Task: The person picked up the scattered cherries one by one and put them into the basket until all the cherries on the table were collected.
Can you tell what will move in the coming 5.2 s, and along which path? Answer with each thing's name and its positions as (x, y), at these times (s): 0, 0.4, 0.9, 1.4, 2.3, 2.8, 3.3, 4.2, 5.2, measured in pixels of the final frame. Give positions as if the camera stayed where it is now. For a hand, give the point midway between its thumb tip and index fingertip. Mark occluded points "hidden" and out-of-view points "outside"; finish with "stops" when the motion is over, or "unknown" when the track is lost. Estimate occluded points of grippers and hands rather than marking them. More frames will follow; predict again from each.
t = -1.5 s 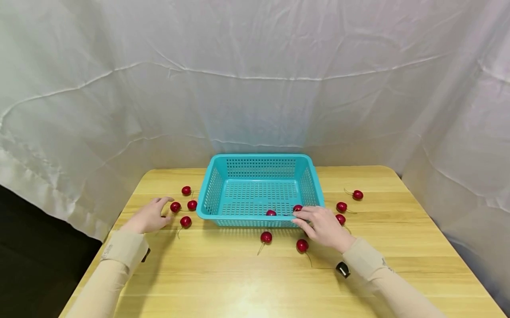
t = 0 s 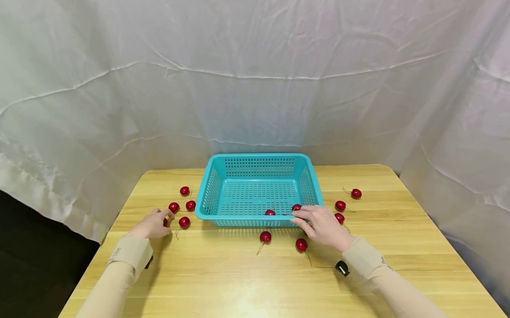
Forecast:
red cherry: (165, 222) (167, 221) (165, 221) (163, 221) (170, 197) (191, 184) (216, 180) (241, 187) (258, 200)
left hand: (173, 225) (170, 228) (167, 230) (168, 227) (178, 201) (199, 188) (224, 182) (247, 189) unknown

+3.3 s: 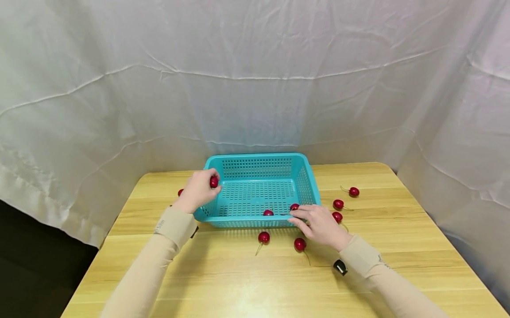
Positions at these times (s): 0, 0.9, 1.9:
red cherry: (214, 182) (239, 188) (256, 201)
left hand: (221, 184) (245, 190) unknown

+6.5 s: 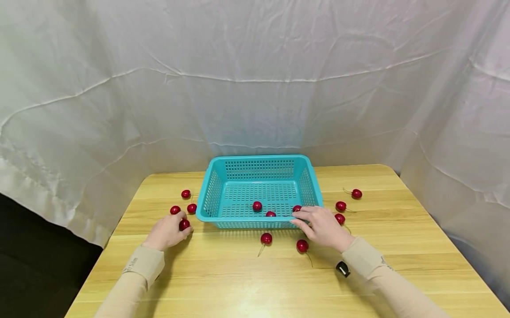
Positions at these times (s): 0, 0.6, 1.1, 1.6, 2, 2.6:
red cherry: (184, 225) (180, 215) (181, 205) (192, 190) (207, 181) (232, 177)
left hand: (191, 226) (187, 217) (187, 205) (198, 191) (212, 183) (240, 180)

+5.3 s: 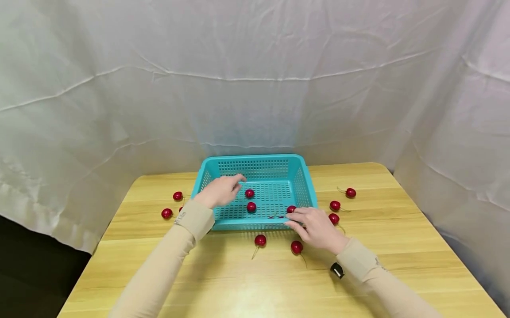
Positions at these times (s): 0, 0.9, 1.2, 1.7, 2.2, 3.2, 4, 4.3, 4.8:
red cherry: (167, 213) (167, 213) (167, 213) (167, 213) (168, 212) (167, 215) (167, 203) (174, 193) (192, 180)
left hand: (246, 184) (186, 176) (175, 186) (171, 206) (175, 214) (173, 220) (175, 207) (183, 196) (200, 182)

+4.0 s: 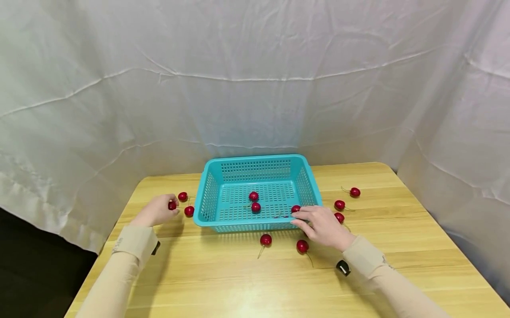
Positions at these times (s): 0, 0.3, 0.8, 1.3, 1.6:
red cherry: (172, 205) (179, 195) (197, 181) (221, 175) (237, 176)
left hand: (180, 209) (187, 198) (205, 184) (230, 177) (245, 178)

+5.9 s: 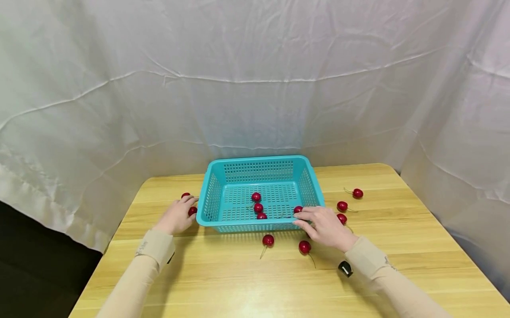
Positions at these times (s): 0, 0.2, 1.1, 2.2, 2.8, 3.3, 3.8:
red cherry: (193, 211) (194, 213) (188, 221) (184, 224) (180, 214) (179, 201) (193, 186)
left hand: (199, 205) (202, 209) (194, 223) (189, 229) (187, 218) (186, 204) (200, 188)

